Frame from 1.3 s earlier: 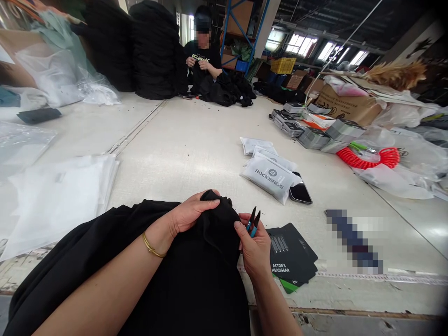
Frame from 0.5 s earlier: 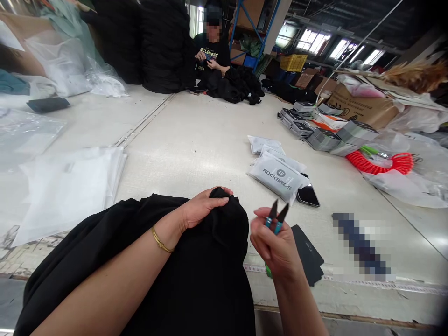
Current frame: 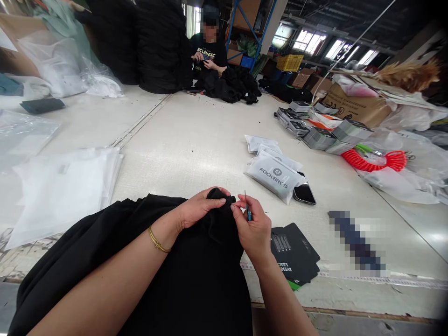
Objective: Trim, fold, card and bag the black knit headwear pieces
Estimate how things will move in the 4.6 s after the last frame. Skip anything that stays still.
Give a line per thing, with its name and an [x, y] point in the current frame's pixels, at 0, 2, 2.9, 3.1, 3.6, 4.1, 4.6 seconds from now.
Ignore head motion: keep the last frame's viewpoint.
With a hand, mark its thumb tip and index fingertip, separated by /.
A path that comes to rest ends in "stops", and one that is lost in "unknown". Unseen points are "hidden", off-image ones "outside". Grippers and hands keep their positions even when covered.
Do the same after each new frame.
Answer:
teal thread snips: [248, 208] hidden [264, 230] [269, 273] outside outside outside
black knit headwear: [168, 261] [170, 262] [167, 272] [162, 276] [154, 298] [153, 302] [154, 304]
left hand: [228, 201]/[231, 195] [227, 197]/[228, 191] [225, 192]/[224, 187] [225, 196]/[219, 181] [235, 259]/[224, 255] [190, 276]/[207, 249] [188, 282]/[210, 238]

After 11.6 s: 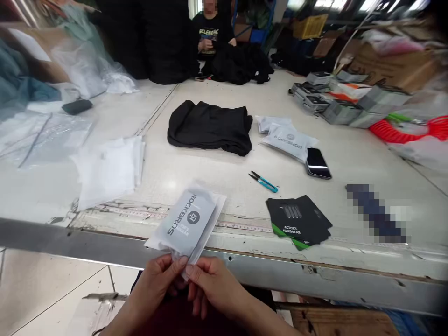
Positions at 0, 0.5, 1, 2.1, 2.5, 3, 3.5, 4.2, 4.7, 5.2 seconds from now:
black knit headwear: hidden hidden hidden [229, 230] [233, 221] [232, 221] [238, 221] [237, 220] [236, 222] [206, 215]
frosted Rockbros zip bag: [188, 224] [190, 232] [197, 236] [188, 225] [114, 169] stops
black and green headgear card: hidden hidden hidden [224, 230] [234, 216] [234, 219] [249, 226] [285, 218] [310, 216] [310, 216]
left hand: [189, 256]/[185, 275] [189, 265]/[186, 283] [189, 229]/[177, 201] [167, 197]/[165, 213] [114, 150]/[94, 146] [228, 207]/[221, 206] [243, 214]/[238, 214] [248, 239]/[251, 212] [246, 258]/[238, 214] [193, 232]/[191, 210]
right hand: [184, 265]/[185, 283] [221, 204]/[227, 216] [217, 229]/[216, 227] [219, 219]/[219, 209] [239, 208]/[237, 203] [236, 210]/[244, 200] [259, 218]/[267, 218] [288, 225]/[286, 210] [251, 232]/[244, 221] [224, 236]/[218, 227]

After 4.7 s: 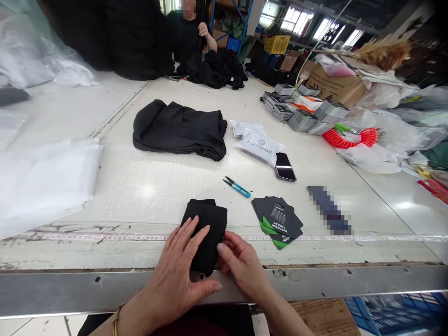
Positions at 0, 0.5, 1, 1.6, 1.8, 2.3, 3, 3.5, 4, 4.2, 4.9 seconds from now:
black knit headwear: [205, 235] [172, 229] [142, 227] [161, 234] [160, 235] [138, 250] [147, 265] [149, 264] [149, 266] [146, 267] [146, 273]
left hand: [215, 276]/[207, 226] [155, 254]/[153, 227] unknown
right hand: [220, 244]/[214, 232] [192, 252]/[186, 242] [192, 248]/[183, 239] [207, 223]/[208, 204] [206, 223]/[209, 206] [208, 253]/[203, 233] [171, 230]/[169, 220] [173, 211]/[170, 208] [176, 210]/[170, 208] [182, 211]/[170, 209] [182, 212]/[172, 213]

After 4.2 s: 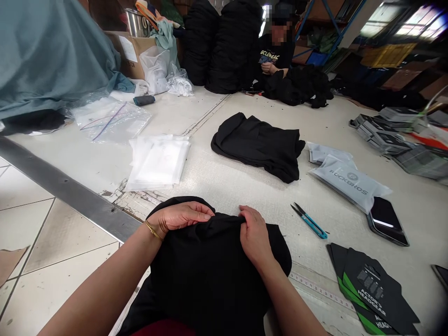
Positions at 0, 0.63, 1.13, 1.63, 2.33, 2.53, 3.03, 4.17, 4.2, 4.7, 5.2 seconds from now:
teal thread snips: [309, 221] [309, 221] [309, 221] [309, 221] [305, 216] [310, 203] [299, 220] [273, 227] [273, 227] [281, 234] [292, 231]
black knit headwear: [214, 261] [214, 267] [213, 265] [210, 262] [196, 230] [201, 221] [202, 234] [203, 239] stops
left hand: [214, 218]/[218, 221] [215, 220]/[217, 223] [217, 218]/[212, 228] [222, 221]/[216, 230] [278, 238]/[276, 227] [271, 228]/[274, 224] [274, 207]/[272, 209] [269, 208]/[268, 211] stops
right hand: [247, 223]/[236, 216] [248, 224]/[237, 220] [247, 223]/[239, 212] [234, 225]/[229, 223] [312, 229]/[307, 220] [323, 203]/[314, 199] [297, 218]/[288, 211] [275, 231]/[272, 222] [275, 231]/[272, 223] [283, 237]/[279, 226] [288, 233]/[282, 228]

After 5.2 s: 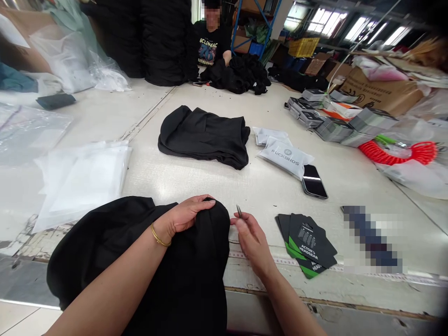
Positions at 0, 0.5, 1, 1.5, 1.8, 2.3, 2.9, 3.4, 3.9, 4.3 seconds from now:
teal thread snips: [241, 217] [245, 232] [251, 238] [253, 239] [254, 238] [253, 238] [242, 234] [239, 204] [251, 194] [261, 185]
black knit headwear: [147, 261] [143, 272] [146, 281] [151, 279] [151, 279] [147, 281] [142, 254] [126, 222] [142, 261] [144, 275]
left hand: [218, 204]/[218, 206] [216, 224]/[218, 210] [184, 219]/[193, 212] [179, 215]/[189, 213] [176, 227]/[194, 211] [170, 234]/[194, 212] [197, 234]/[197, 233] [199, 232]/[198, 233] [190, 232]/[198, 233] [192, 230]/[196, 235]
right hand: [237, 221]/[233, 217] [232, 237]/[232, 232] [234, 243]/[238, 235] [237, 242]/[239, 236] [237, 242]/[239, 236] [236, 241]/[239, 235] [236, 231]/[238, 224] [242, 183]/[242, 164] [228, 193]/[225, 184] [233, 222]/[232, 210]

